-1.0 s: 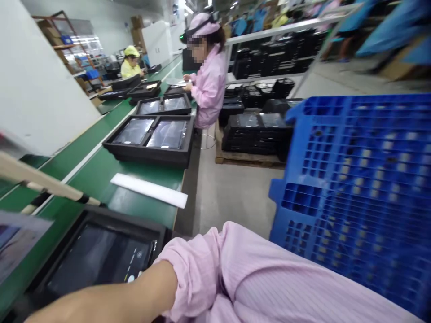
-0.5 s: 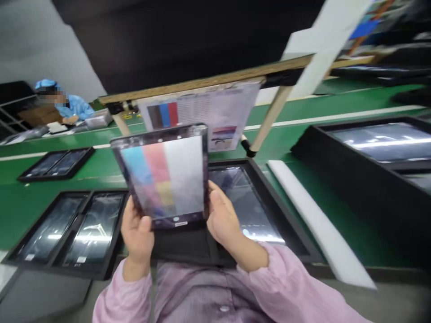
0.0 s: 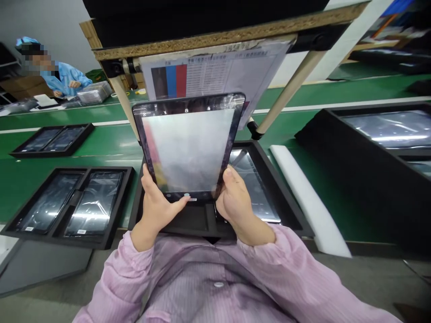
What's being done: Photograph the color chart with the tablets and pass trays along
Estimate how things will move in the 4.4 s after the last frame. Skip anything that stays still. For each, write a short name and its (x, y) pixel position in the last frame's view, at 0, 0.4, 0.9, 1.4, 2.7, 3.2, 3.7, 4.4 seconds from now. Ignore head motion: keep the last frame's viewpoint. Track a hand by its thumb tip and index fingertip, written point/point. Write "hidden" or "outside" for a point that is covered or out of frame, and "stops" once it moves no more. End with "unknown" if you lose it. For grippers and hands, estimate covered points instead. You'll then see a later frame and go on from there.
black tablet in protective film: (189, 148) (187, 149) (179, 178) (191, 186) hidden hidden (161, 186) (161, 186)
black tablet in protective film: (251, 186) (251, 186) (251, 186) (251, 186) hidden hidden (185, 149) (200, 148)
left hand: (187, 195)/(143, 165) (191, 198)/(143, 165) (148, 187)/(141, 171) (159, 193)/(152, 180) unknown
right hand: (225, 166)/(212, 164) (226, 166)/(210, 163) (243, 183)/(234, 142) (260, 161)/(261, 123) unknown

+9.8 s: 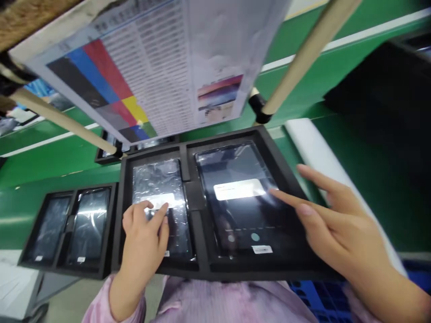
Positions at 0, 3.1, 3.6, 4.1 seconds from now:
black foam two-slot tray: (125, 149) hidden hidden outside
right hand: (294, 204)/(269, 192) (275, 193)/(267, 190) (217, 257)/(201, 229) (311, 311)/(290, 186)

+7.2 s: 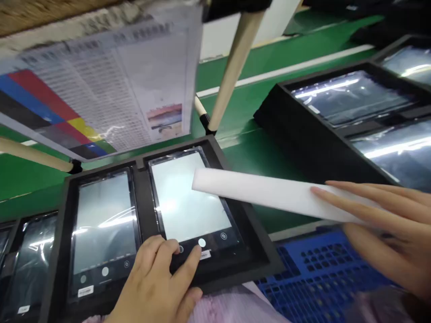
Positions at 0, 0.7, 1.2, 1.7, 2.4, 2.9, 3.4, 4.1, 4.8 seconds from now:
black foam two-slot tray: (148, 224) (148, 224) (148, 224) (145, 231) (136, 301) stops
black tablet in protective film: (104, 231) (104, 231) (104, 231) (104, 231) (81, 264) (33, 307) (54, 271) (84, 252) (59, 284)
left hand: (190, 282)/(196, 248) (127, 296)/(137, 270) (113, 293)/(121, 265) (78, 294)/(49, 264) outside/(24, 290) outside/(19, 296) outside/(28, 281) (115, 289)/(39, 273) (82, 312)/(45, 270)

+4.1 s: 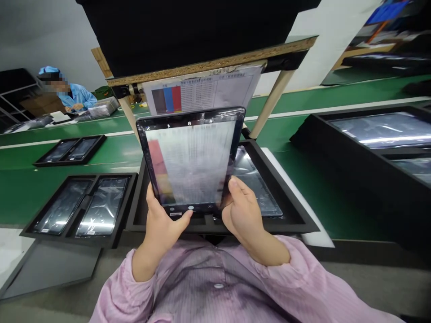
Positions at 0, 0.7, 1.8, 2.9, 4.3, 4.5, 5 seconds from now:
black tablet in protective film: (192, 163) (190, 164) (168, 190) (174, 189) stops
black tablet in protective film: (253, 184) (253, 184) (253, 184) (212, 166) (195, 172) (195, 171) (211, 187)
left hand: (186, 208)/(150, 180) (174, 204)/(153, 180) (146, 185)/(145, 178) (190, 198)/(166, 172) (197, 215)/(152, 190) (176, 207)/(149, 186) (165, 202)/(163, 183)
right hand: (228, 177)/(219, 184) (230, 175)/(218, 178) (264, 186)/(266, 190) (248, 186)/(252, 151) (236, 174)/(218, 175) (239, 174)/(221, 175) (307, 174)/(284, 119)

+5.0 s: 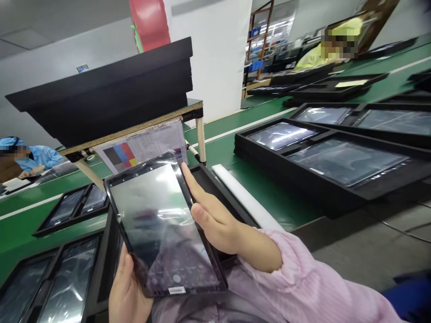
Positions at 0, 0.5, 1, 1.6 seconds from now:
black tablet in protective film: (164, 226) (205, 212) (201, 210) (201, 210)
left hand: (130, 255)/(126, 234) (171, 213)/(177, 205) (133, 232)/(138, 221) (135, 233)/(135, 225)
right hand: (192, 207)/(183, 166) (218, 158)/(209, 163) (198, 201)/(192, 204) (218, 195)/(209, 201)

